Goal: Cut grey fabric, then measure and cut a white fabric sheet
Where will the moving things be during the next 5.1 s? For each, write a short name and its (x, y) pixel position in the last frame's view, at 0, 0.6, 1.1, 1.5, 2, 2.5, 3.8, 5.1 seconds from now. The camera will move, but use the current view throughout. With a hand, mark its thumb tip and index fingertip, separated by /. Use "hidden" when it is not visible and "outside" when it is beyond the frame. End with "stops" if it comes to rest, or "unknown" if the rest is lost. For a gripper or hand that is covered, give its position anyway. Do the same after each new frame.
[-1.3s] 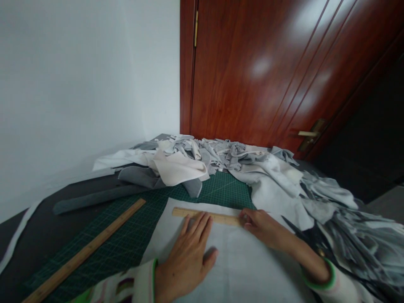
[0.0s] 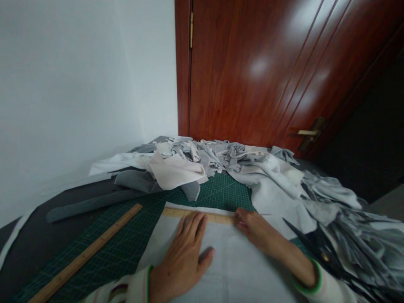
short light wooden ruler: (207, 216) (208, 217) (208, 217) (209, 216) (209, 216) (210, 216) (196, 216) (201, 216)
left hand: (209, 249)/(207, 219) (209, 249)/(208, 220) (209, 248)/(208, 219) (209, 248)/(208, 219) (209, 248)/(209, 220) (209, 246)/(209, 219) (208, 258)/(208, 223) (207, 247)/(206, 221)
right hand: (241, 223)/(235, 223) (252, 224)/(244, 222) (252, 224)/(245, 223) (255, 224)/(248, 223) (255, 224)/(248, 223) (262, 225)/(256, 225) (181, 207)/(180, 211) (203, 211)/(204, 211)

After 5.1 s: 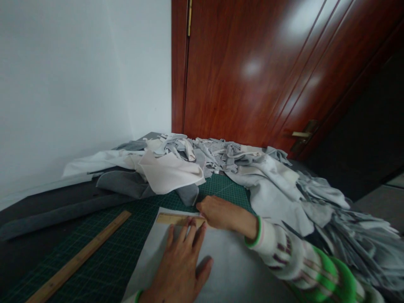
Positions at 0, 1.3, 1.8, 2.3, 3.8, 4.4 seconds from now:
short light wooden ruler: (199, 222) (208, 217) (209, 216) (206, 215) (213, 256) (209, 254)
left hand: (207, 257)/(205, 228) (212, 251)/(206, 222) (212, 253)/(204, 221) (206, 249)/(205, 222) (207, 267)/(203, 257) (206, 263)/(209, 253)
right hand: (202, 217)/(203, 216) (253, 216)/(252, 215) (263, 215)/(261, 214) (280, 218)/(279, 216) (234, 194)/(236, 192) (243, 270)/(245, 265)

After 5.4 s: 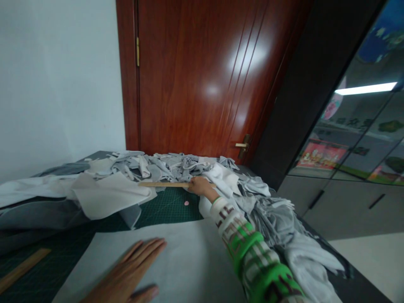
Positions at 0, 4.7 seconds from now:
short light wooden ruler: (172, 184) (185, 186)
right hand: (187, 189)/(191, 186) (275, 257)/(274, 251)

